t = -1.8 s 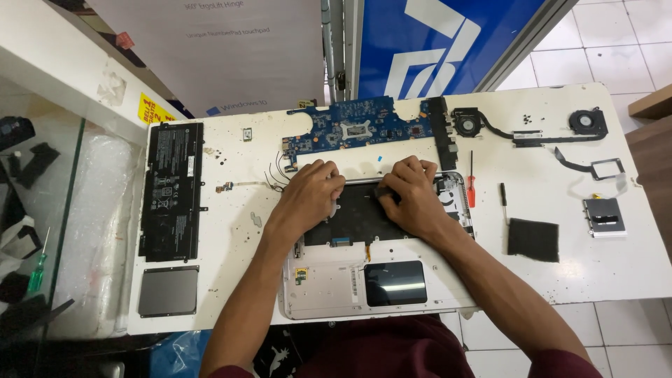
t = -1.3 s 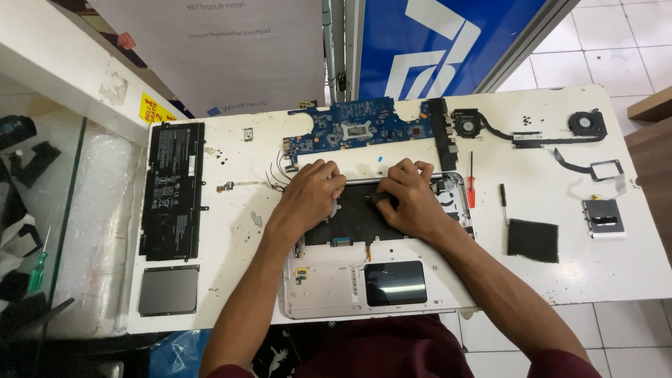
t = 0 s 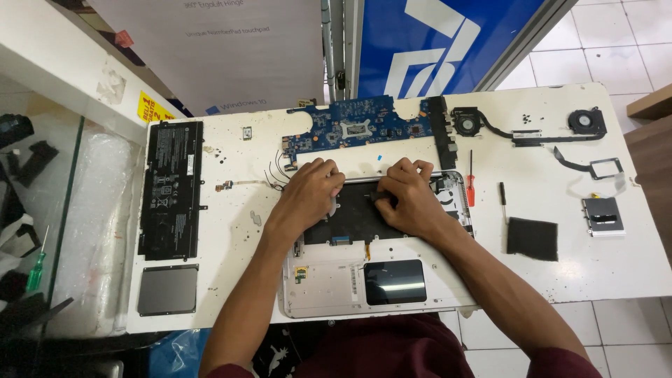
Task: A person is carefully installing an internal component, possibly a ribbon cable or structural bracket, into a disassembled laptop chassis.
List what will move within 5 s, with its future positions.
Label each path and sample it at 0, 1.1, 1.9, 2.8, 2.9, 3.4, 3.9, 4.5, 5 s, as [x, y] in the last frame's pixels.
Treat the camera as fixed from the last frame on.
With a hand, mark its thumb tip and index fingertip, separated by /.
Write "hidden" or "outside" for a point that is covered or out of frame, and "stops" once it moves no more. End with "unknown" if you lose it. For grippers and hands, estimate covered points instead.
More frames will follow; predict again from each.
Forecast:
left hand: [329, 186]/[330, 198] [328, 185]/[331, 197] [331, 184]/[331, 197] [361, 199]/[366, 189] [363, 199]/[366, 192] [365, 200]/[358, 199] stops

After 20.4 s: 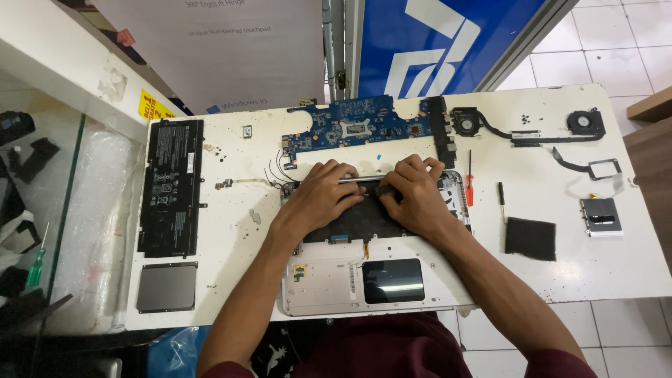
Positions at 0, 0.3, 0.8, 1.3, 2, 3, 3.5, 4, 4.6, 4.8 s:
right hand: [388, 191]/[386, 190] [388, 191]/[384, 189] [388, 192]/[385, 189] [386, 192]/[386, 190] [388, 193]/[385, 189] [382, 196]/[381, 186] [379, 193]/[377, 182] [379, 191]/[377, 180] [379, 193]/[376, 185] [378, 193]/[376, 185]

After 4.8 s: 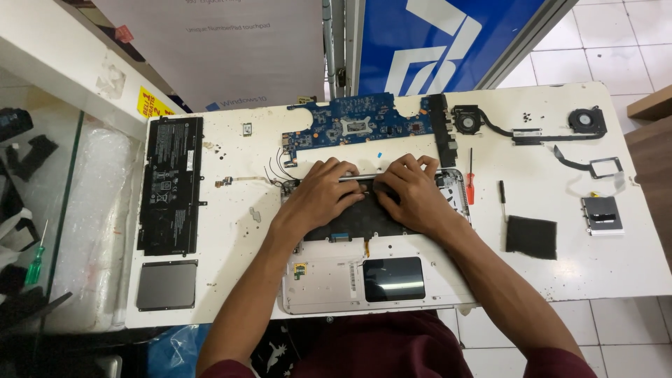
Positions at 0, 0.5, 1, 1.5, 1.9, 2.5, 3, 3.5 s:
right hand: [379, 191]/[377, 183] [385, 184]/[378, 182] stops

